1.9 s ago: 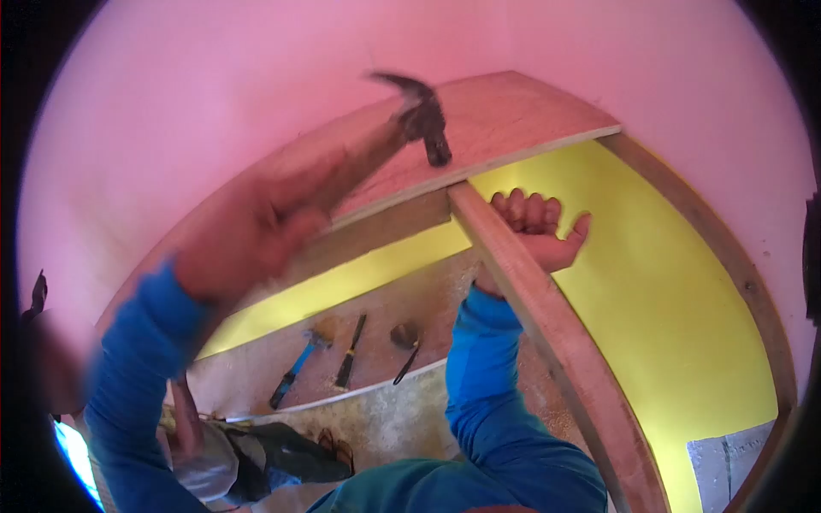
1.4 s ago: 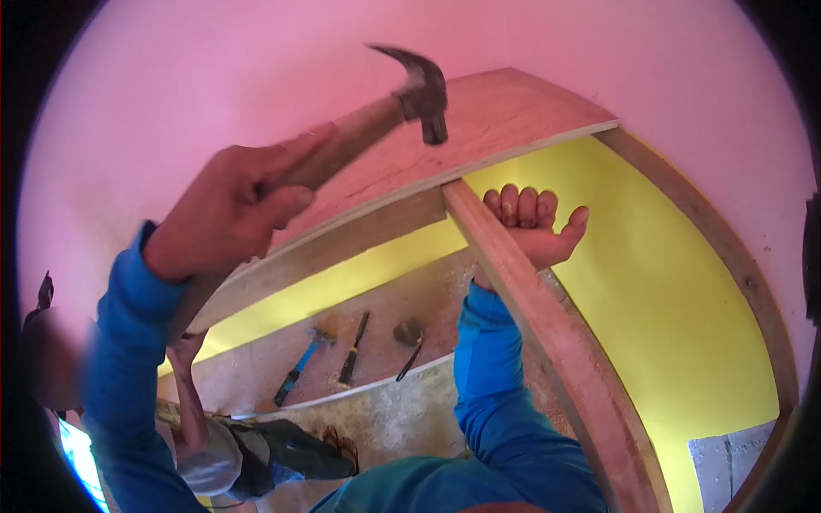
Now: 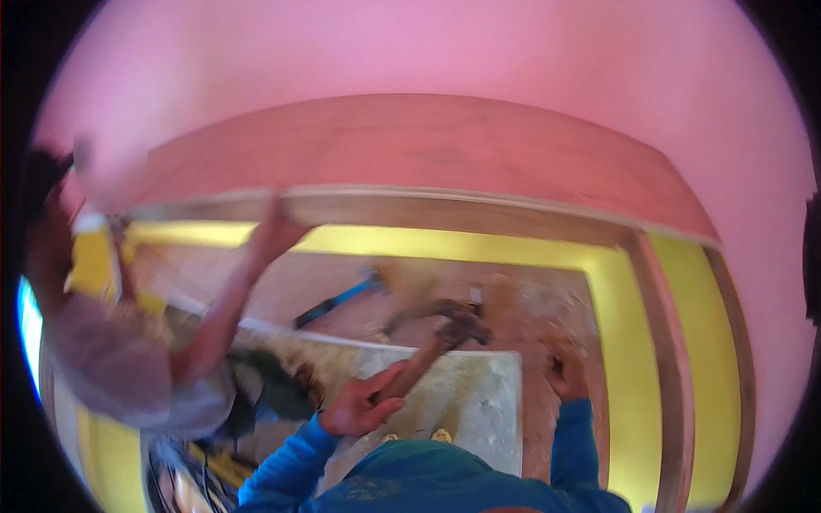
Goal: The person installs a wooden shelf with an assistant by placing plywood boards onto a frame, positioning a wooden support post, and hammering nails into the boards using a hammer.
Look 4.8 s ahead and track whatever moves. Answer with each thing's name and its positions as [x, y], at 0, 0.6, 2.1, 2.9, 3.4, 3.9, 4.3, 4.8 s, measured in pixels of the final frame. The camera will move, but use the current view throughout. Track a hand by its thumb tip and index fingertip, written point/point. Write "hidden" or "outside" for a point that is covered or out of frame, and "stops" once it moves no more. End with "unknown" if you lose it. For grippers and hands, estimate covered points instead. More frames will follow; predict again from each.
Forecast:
wooden-handled claw hammer: [421, 360] [300, 435] [173, 349] [187, 186] [193, 167] [187, 150] [192, 178] [174, 116]
left hand: [399, 404]/[399, 363] [303, 469]/[291, 437] [177, 412]/[159, 357] [167, 225]/[179, 164] [166, 212]/[179, 150] [160, 201]/[174, 136] [164, 210]/[180, 147] [153, 177]/[172, 117]
right hand: [555, 352]/[555, 353] [395, 378]/[393, 373] [314, 155]/[322, 156] [314, 163]/[324, 157] [315, 160]/[322, 163] [317, 161]/[323, 163] [318, 162]/[324, 164] [405, 213]/[397, 187]

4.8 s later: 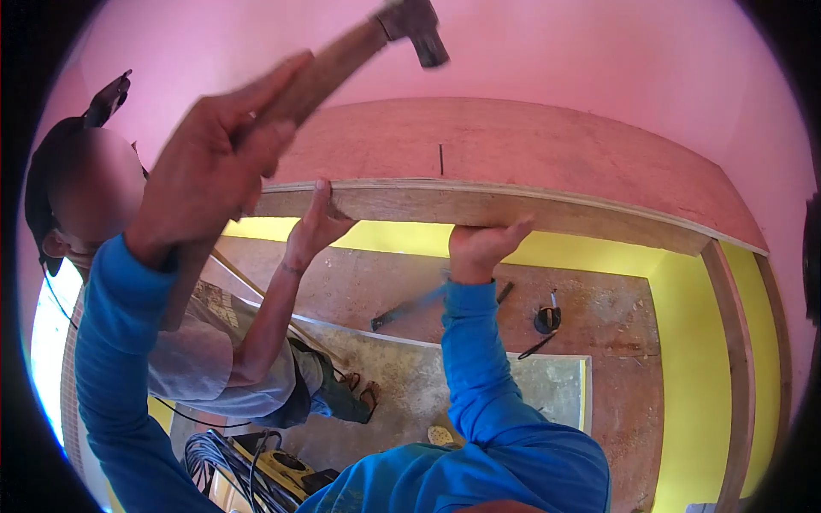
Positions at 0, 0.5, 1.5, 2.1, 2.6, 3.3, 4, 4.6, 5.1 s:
wooden-handled claw hammer: [318, 80] [315, 76] [366, 131] [147, 37] [112, 104] [360, 170] [294, 68] [271, 222] [246, 132]
left hand: [285, 145]/[310, 81] [275, 115]/[291, 88] [291, 169]/[307, 136] [195, 101]/[211, 70] [156, 81]/[173, 43] [274, 165]/[292, 116] [272, 141]/[306, 83] [271, 288]/[258, 232] [257, 183]/[241, 135]
right hand: [530, 214]/[514, 188] [524, 195]/[516, 181] [523, 202]/[516, 185] [523, 198]/[515, 182] [522, 199]/[514, 183] [522, 199]/[514, 182] [520, 202]/[514, 186] [479, 391]/[483, 389] [505, 32]/[491, 15]

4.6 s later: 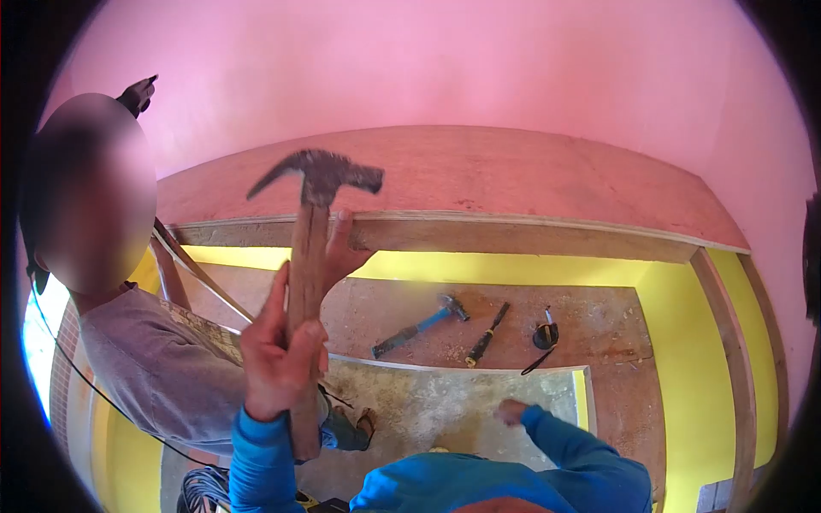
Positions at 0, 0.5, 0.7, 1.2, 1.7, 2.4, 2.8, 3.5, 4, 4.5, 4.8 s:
wooden-handled claw hammer: [308, 256] [287, 158] [300, 213] [313, 89] [394, 88] [421, 98] [416, 91] [344, 138] [424, 105] [417, 110] [403, 64]
small metal nail: hidden hidden [474, 89] [461, 107] [466, 118] [466, 123] [466, 121] [454, 135] stops
left hand: [313, 327]/[291, 267] [303, 216]/[276, 161] [297, 256]/[277, 212] [301, 119]/[304, 97] [373, 105]/[390, 78] [400, 104]/[414, 84] [394, 106]/[407, 81] [340, 171]/[343, 133] [405, 126]/[412, 99] [402, 121]/[410, 102] [409, 87]/[407, 77]
right hand: [488, 409]/[491, 406] [551, 83]/[532, 61] [486, 88]/[482, 79] [464, 111]/[465, 115] [467, 121]/[469, 123] [467, 124]/[472, 122] [469, 122]/[475, 120] [407, 191]/[448, 193] [406, 191]/[446, 187] [410, 189]/[443, 188] [412, 185]/[443, 191]

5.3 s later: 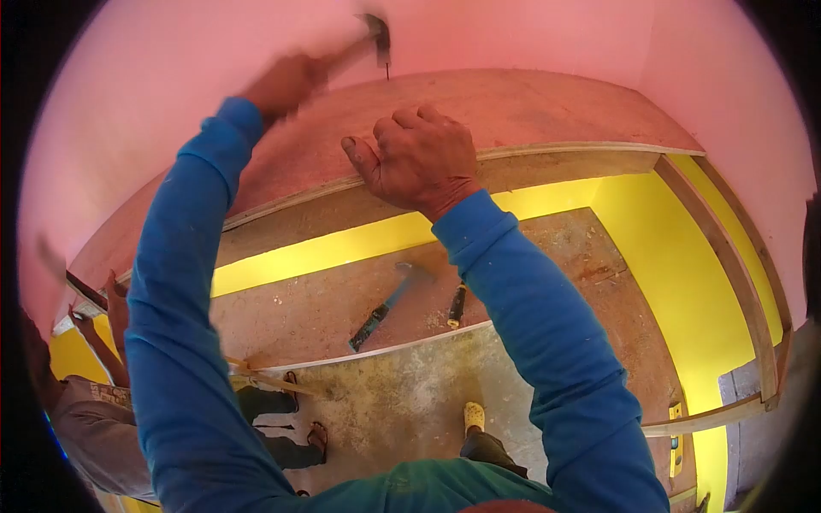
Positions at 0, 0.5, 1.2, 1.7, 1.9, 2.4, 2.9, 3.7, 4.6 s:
wooden-handled claw hammer: [341, 59] [347, 62] [240, 71] [257, 93] [344, 45] [349, 11] outside [343, 28] [437, 462]
left hand: [324, 60]/[322, 56] [325, 68]/[329, 47] outside [305, 31]/[305, 26] [320, 56]/[326, 38] [328, 26]/[327, 15] [324, 1]/outside [327, 62]/[332, 46] [438, 481]/[440, 462]
right hand: [354, 140]/[392, 143] [355, 140]/[392, 147] [359, 135]/[393, 148] [364, 133]/[395, 145] [362, 137]/[393, 148] [365, 132]/[392, 146] [366, 134]/[393, 147] [367, 135]/[392, 145] [552, 485]/[554, 483]

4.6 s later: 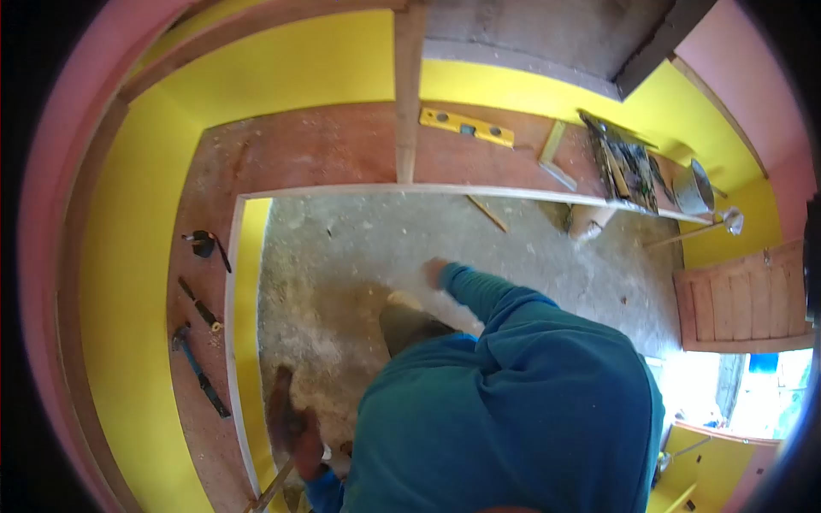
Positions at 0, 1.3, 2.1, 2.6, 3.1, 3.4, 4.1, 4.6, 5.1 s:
wooden-handled claw hammer: [285, 417] [416, 267] [470, 244] [459, 308] [414, 373] [400, 385] outside outside hidden
left hand: [306, 423]/[289, 413] [424, 280]/[419, 262] [476, 261]/[469, 241] [472, 326]/[465, 321] [432, 383]/[427, 386] [420, 385]/[400, 382] outside outside unknown
right hand: [425, 281]/[426, 276] [642, 171]/[640, 169] [635, 161]/[634, 160] [606, 137]/[606, 135] [530, 182]/[524, 184] [391, 278]/[387, 283] outside unknown

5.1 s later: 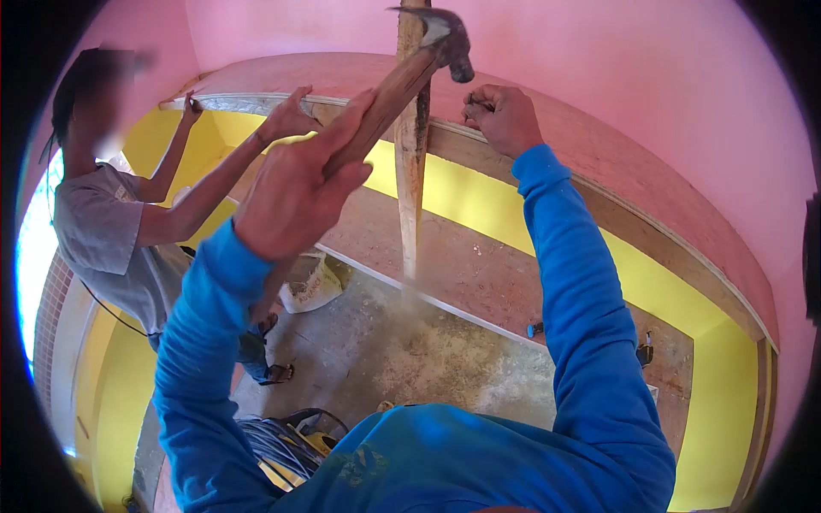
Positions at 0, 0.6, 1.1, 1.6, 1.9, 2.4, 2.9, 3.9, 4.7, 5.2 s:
wooden-handled claw hammer: [382, 109] [414, 87] [382, 19] outside [434, 94] [429, 90] [423, 81] [420, 49] [428, 120] [435, 116]
left hand: [356, 168]/[367, 97] [393, 120]/[413, 65] [380, 48]/[400, 2] [356, 11]/[348, 2] [401, 123]/[417, 87] [386, 122]/[410, 74] [361, 129]/[367, 81] [385, 75]/[371, 42] [365, 106]/[383, 68] [401, 173]/[410, 120]
right hand: [470, 108]/[468, 104] [471, 109]/[480, 102] [502, 129]/[509, 116] [521, 162]/[524, 154] [517, 174]/[519, 151] [517, 171]/[519, 152] [516, 173]/[518, 152] [519, 162]/[522, 156] [519, 170]/[519, 149] [517, 176]/[517, 146]

